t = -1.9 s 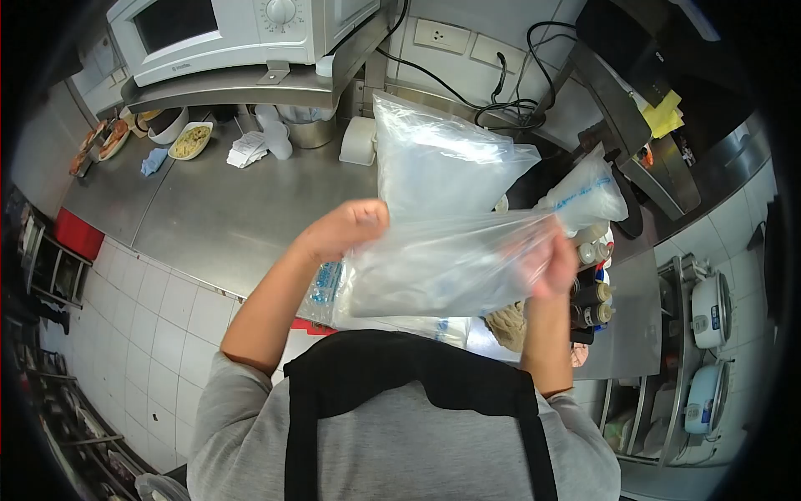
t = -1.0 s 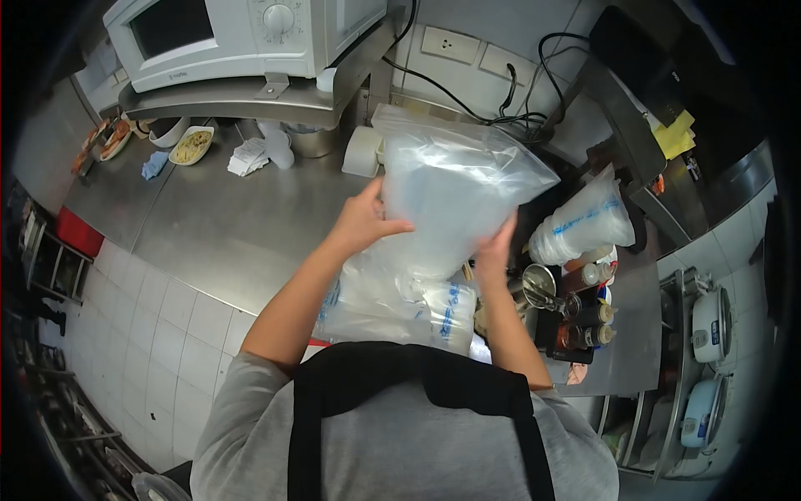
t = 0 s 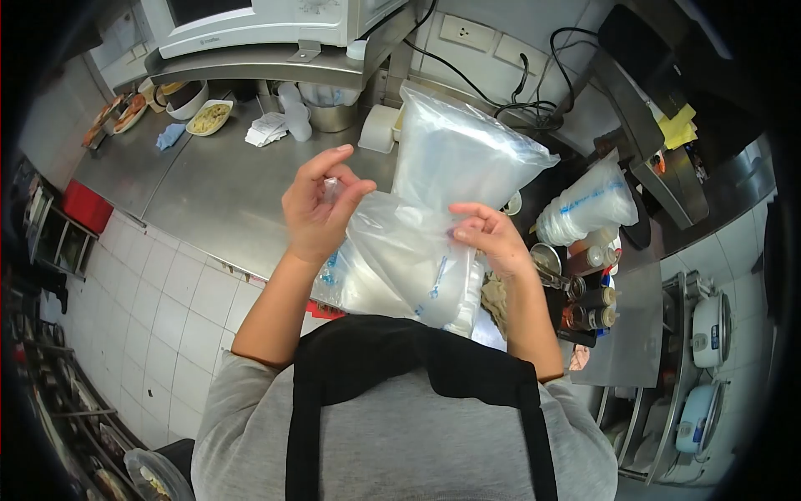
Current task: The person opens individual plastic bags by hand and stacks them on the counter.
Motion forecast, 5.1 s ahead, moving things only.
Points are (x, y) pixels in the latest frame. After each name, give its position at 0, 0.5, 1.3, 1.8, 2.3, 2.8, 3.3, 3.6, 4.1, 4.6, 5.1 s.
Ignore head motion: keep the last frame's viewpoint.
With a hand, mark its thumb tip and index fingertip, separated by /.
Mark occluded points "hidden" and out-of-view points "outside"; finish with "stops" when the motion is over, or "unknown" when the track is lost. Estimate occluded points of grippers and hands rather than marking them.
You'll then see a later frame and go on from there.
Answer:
clear plastic bag with blue print: (400, 257) (408, 246) (448, 195) (460, 160) stops
clear plastic bag with blue print: hidden hidden hidden hidden hidden hidden (427, 283) (438, 292) (445, 292) (454, 250) (458, 250)
left hand: (369, 187)/(345, 147) (354, 205)/(336, 166) (409, 104)/(413, 104) (397, 157)/(391, 146) (388, 236)/(375, 202) (390, 255)/(383, 229) (399, 278)/(401, 244) (403, 287)/(414, 261) (388, 277)/(377, 271) (414, 163)/(407, 152) (417, 185)/(415, 182)
right hand: (463, 235)/(459, 211) (486, 218)/(484, 214) (557, 145)/(552, 140) (504, 190)/(501, 184) (485, 277)/(495, 255) (506, 289)/(519, 286) (457, 304)/(459, 295) (476, 314)/(473, 277) (516, 312)/(515, 306) (560, 207)/(556, 207) (587, 198)/(552, 212)

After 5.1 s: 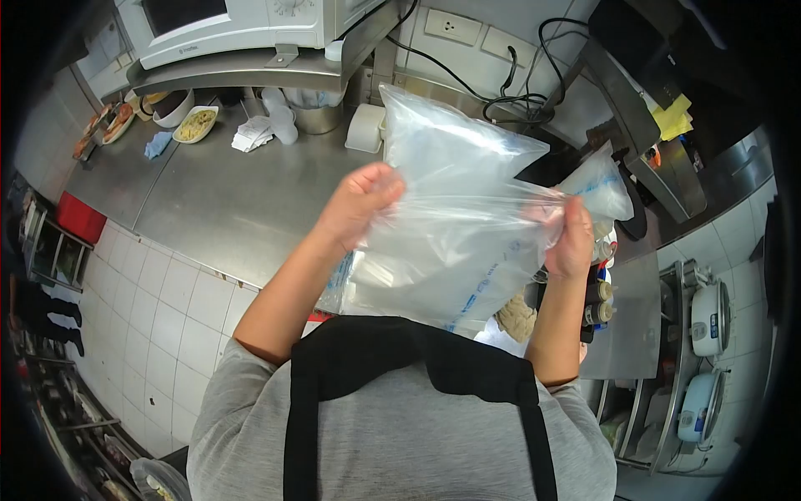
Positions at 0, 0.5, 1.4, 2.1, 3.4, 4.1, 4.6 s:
clear plastic bag with blue print: (444, 257) (460, 264) (444, 170) (457, 142) (457, 142) hidden hidden
clear plastic bag with blue print: hidden hidden (392, 278) (414, 250) (428, 236) (450, 155) (445, 166)
left hand: (400, 190)/(399, 186) (406, 242)/(400, 245) (404, 210)/(388, 189) (385, 185)/(375, 171) (371, 149)/(375, 156) (421, 154)/(393, 120) (372, 262)/(369, 233)
right hand: (580, 198)/(543, 213) (598, 197)/(580, 205) (469, 203)/(484, 182) (486, 222)/(488, 200) (551, 169)/(546, 174) (523, 180)/(512, 156) (490, 302)/(502, 277)

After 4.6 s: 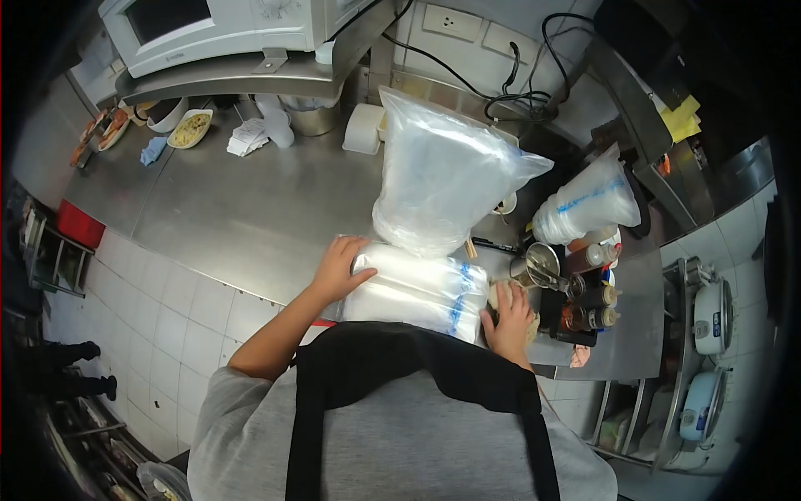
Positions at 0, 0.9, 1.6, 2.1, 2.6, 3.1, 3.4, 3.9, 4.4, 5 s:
clear plastic bag with blue print: hidden (416, 301) (434, 328) (428, 278) (437, 264) (444, 271) (452, 235) (447, 164) (445, 166) (453, 159)
clear plastic bag with blue print: hidden hidden hidden hidden hidden hidden hidden (399, 282) (399, 282) (431, 258)
left hand: (372, 271)/(368, 241) (405, 302)/(410, 265) (377, 312)/(364, 303) (382, 165)/(383, 169) (392, 170)/(403, 182) (389, 186)/(394, 206) (364, 139)/(369, 153) (376, 194)/(375, 196) (387, 225)/(377, 208) (384, 228)/(379, 222)
right hand: (493, 309)/(505, 284) (443, 308)/(447, 303) (521, 327)/(523, 305) (542, 223)/(549, 202) (560, 201)/(553, 203) (573, 240)/(555, 252) (565, 179)/(548, 174) (474, 210)/(465, 209) (497, 214)/(498, 200) (513, 238)/(509, 222)

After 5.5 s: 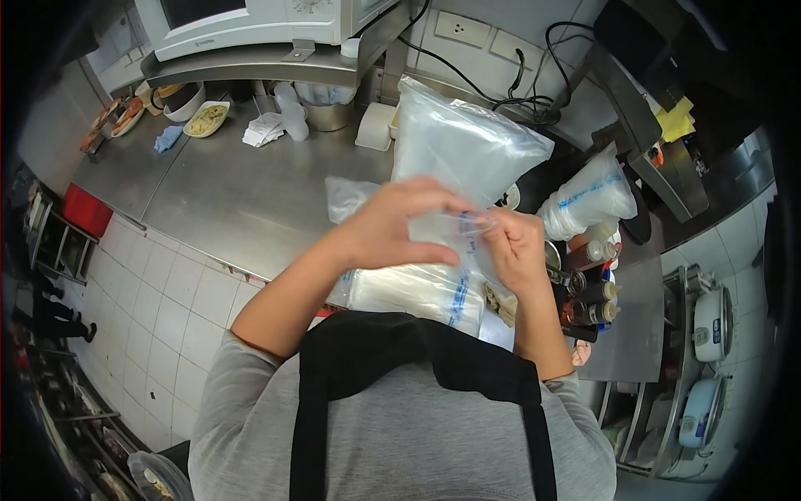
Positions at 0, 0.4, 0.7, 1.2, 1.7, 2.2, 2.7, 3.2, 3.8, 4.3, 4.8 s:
clear plastic bag with blue print: (419, 238) (455, 227) (466, 198) (454, 164) (457, 156) stops
clear plastic bag with blue print: hidden hidden hidden hidden hidden (419, 273) (421, 281) (434, 280) hidden hidden hidden
left hand: (464, 229)/(455, 213) (387, 140)/(397, 148) (410, 128)/(410, 126) (390, 177)/(394, 178) (428, 197)/(408, 163) (419, 260)/(428, 221) (409, 297)/(419, 272) (386, 262)/(384, 250) (392, 336)/(422, 302) (408, 291)/(429, 254) (420, 291)/(430, 253)
right hand: (490, 212)/(486, 220) (582, 189)/(569, 201) (595, 225)/(574, 216) (478, 199)/(472, 197) (471, 196)/(490, 180) (443, 288)/(448, 286) (438, 304)/(442, 299) (504, 286)/(507, 275) (491, 355)/(469, 314) (456, 315)/(459, 308) (466, 298)/(471, 284)

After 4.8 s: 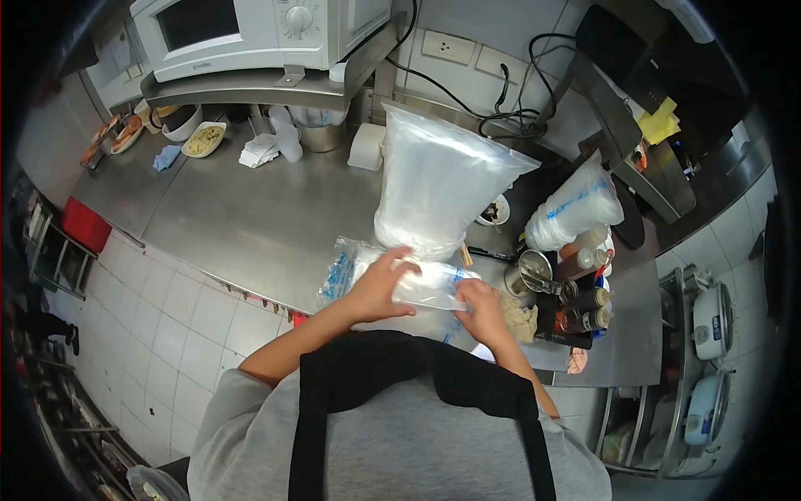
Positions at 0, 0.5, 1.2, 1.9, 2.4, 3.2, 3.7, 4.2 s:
clear plastic bag with blue print: hidden hidden hidden hidden hidden (397, 287) (409, 299) (413, 256)
clear plastic bag with blue print: (425, 301) (425, 304) (456, 255) (441, 248) (444, 234) (447, 169) (442, 150) (442, 150)
left hand: (411, 305)/(419, 268) (396, 286)/(397, 278) (381, 198)/(382, 187) (393, 180)/(404, 190) (397, 194)/(391, 201) (407, 210)/(396, 183) (433, 271)/(443, 244) (356, 205)/(346, 172)
right hand: (457, 311)/(461, 297) (492, 303)/(490, 298) (556, 250)/(556, 248) (552, 189)/(532, 207) (554, 179)/(544, 177) (479, 196)/(491, 181) (431, 258)/(432, 224) (519, 220)/(518, 204)

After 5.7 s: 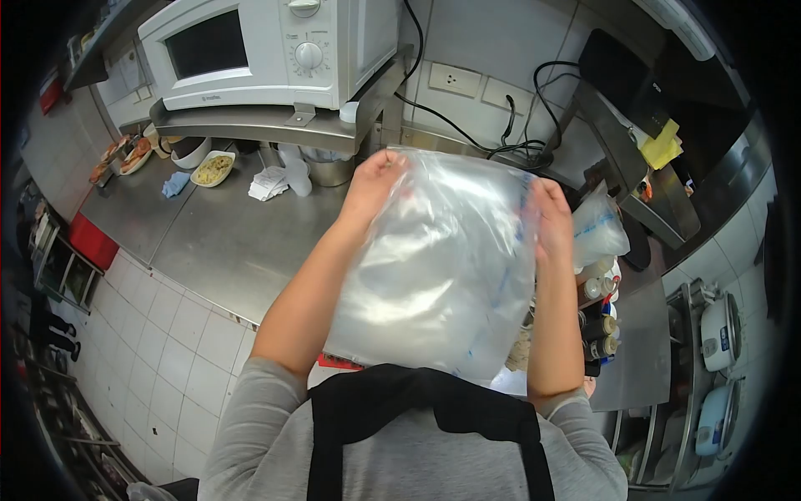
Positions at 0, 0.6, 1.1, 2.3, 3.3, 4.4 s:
clear plastic bag with blue print: (438, 263) (452, 203) (456, 222) (459, 208) stops
clear plastic bag with blue print: hidden hidden hidden (417, 334) (444, 307) (451, 307)
left hand: (405, 162)/(408, 170) (421, 194)/(402, 165) (422, 274)/(413, 237) (394, 333)/(394, 302) (384, 238)/(377, 227) (410, 236)/(414, 255)
right hand: (535, 184)/(532, 187) (512, 210)/(520, 193) (471, 264)/(478, 254) (440, 354)/(444, 339) (565, 274)/(568, 267) (547, 253)/(532, 271)

